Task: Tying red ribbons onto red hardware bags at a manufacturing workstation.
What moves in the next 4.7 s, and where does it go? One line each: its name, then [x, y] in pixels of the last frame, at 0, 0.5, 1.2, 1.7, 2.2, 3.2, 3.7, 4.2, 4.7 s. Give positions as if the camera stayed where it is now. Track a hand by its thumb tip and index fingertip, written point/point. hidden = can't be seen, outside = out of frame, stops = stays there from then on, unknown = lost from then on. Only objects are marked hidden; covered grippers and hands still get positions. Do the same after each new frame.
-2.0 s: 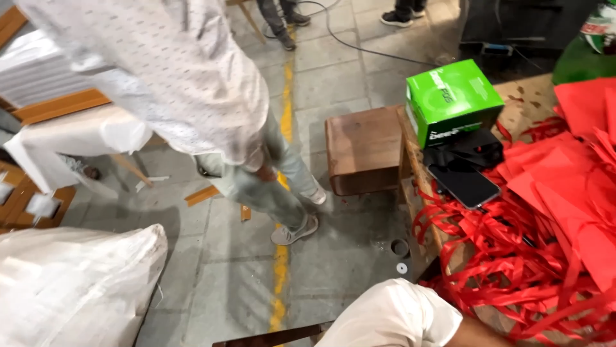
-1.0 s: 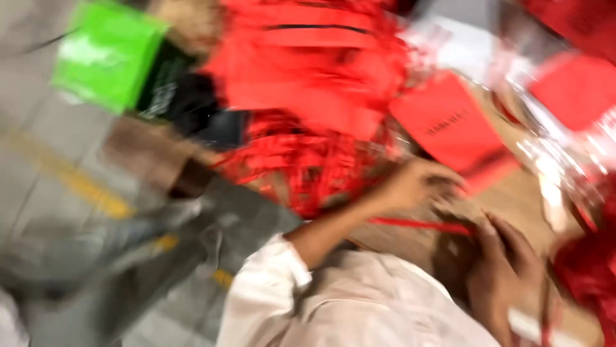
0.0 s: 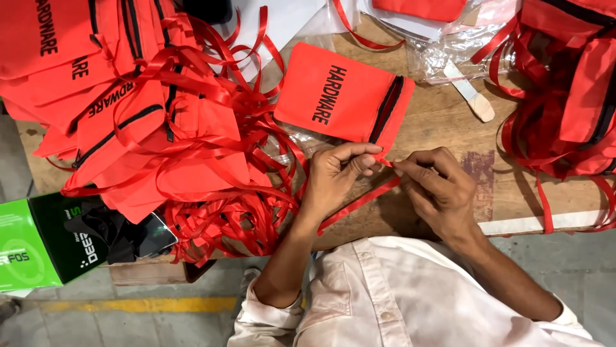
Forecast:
red satin ribbon: [366, 199] [364, 200] [367, 204] stops

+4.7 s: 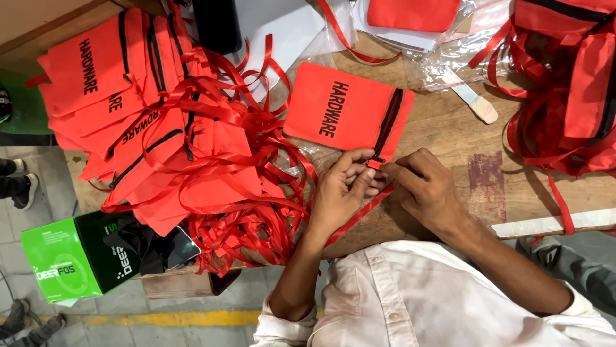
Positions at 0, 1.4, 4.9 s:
red HARDWARE zipper bag: [348, 110] [348, 110] [392, 112]
red satin ribbon: [368, 209] [366, 209] [339, 161]
left hand: [371, 170]/[373, 152] [362, 166]/[361, 159] [317, 175]/[325, 161]
right hand: [392, 175]/[386, 162] [388, 176]/[384, 162] [387, 239]/[385, 213]

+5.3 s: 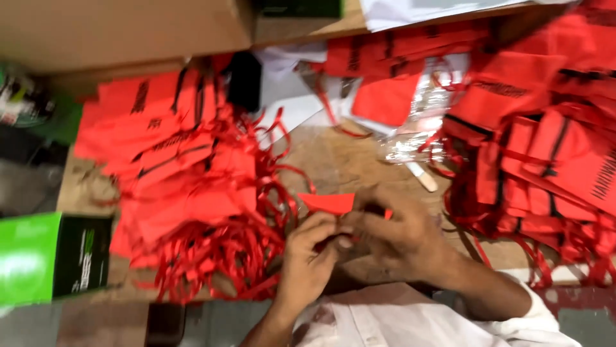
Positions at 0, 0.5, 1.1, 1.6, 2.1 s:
red HARDWARE zipper bag: [335, 203] [342, 232] [336, 217] stops
red satin ribbon: [342, 236] [330, 223] [337, 221] [337, 220] [331, 218]
left hand: [335, 237]/[343, 227] [331, 233]/[323, 222] [328, 231]/[324, 215] stops
right hand: [363, 239]/[344, 221] [337, 221]/[333, 214] [345, 214]/[337, 216] [349, 220]/[339, 213] [343, 227]/[336, 218]

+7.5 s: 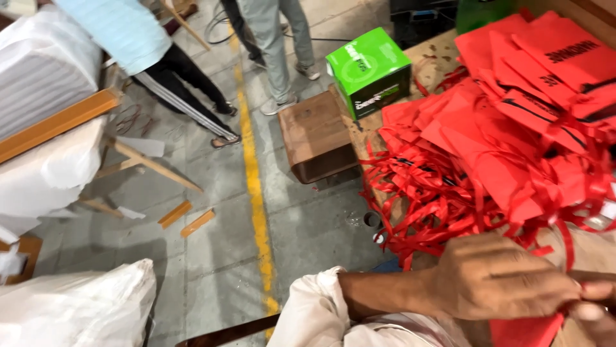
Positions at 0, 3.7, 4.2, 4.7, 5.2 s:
red HARDWARE zipper bag: [525, 330] outside [566, 302] outside outside
red satin ribbon: [580, 287] hidden hidden outside outside
left hand: [560, 305]/[571, 292] [560, 331]/[568, 321] outside outside outside

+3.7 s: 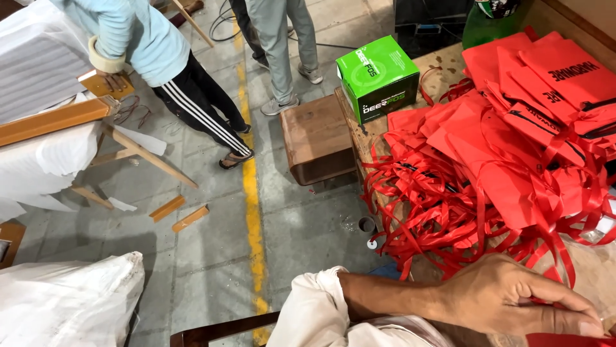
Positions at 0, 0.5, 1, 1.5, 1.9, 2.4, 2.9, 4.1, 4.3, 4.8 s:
red HARDWARE zipper bag: [563, 340] [577, 299] outside outside outside stops
red satin ribbon: hidden hidden outside outside outside outside outside outside outside [575, 345]
left hand: [564, 331]/[571, 322] outside outside outside outside outside outside [516, 345]/outside [516, 346]/outside outside

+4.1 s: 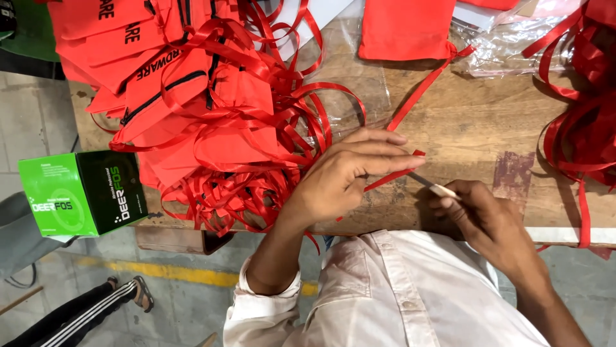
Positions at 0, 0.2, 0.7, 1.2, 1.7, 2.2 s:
red satin ribbon: [402, 114] [392, 105] [371, 119] [359, 127] [373, 136] [358, 132]
blade with taped handle: [433, 187] [421, 195] [406, 198] [399, 206] [414, 163] [477, 141]
left hand: [357, 180]/[420, 159] [361, 177]/[424, 158] [379, 168]/[393, 155] [366, 168]/[372, 158] [368, 197]/[365, 189] [348, 222]/[354, 191]
right hand: [445, 203]/[446, 192] [431, 206]/[428, 196] [414, 207]/[412, 202] [405, 212]/[399, 209] [427, 175]/[423, 173] [512, 143]/[511, 135]

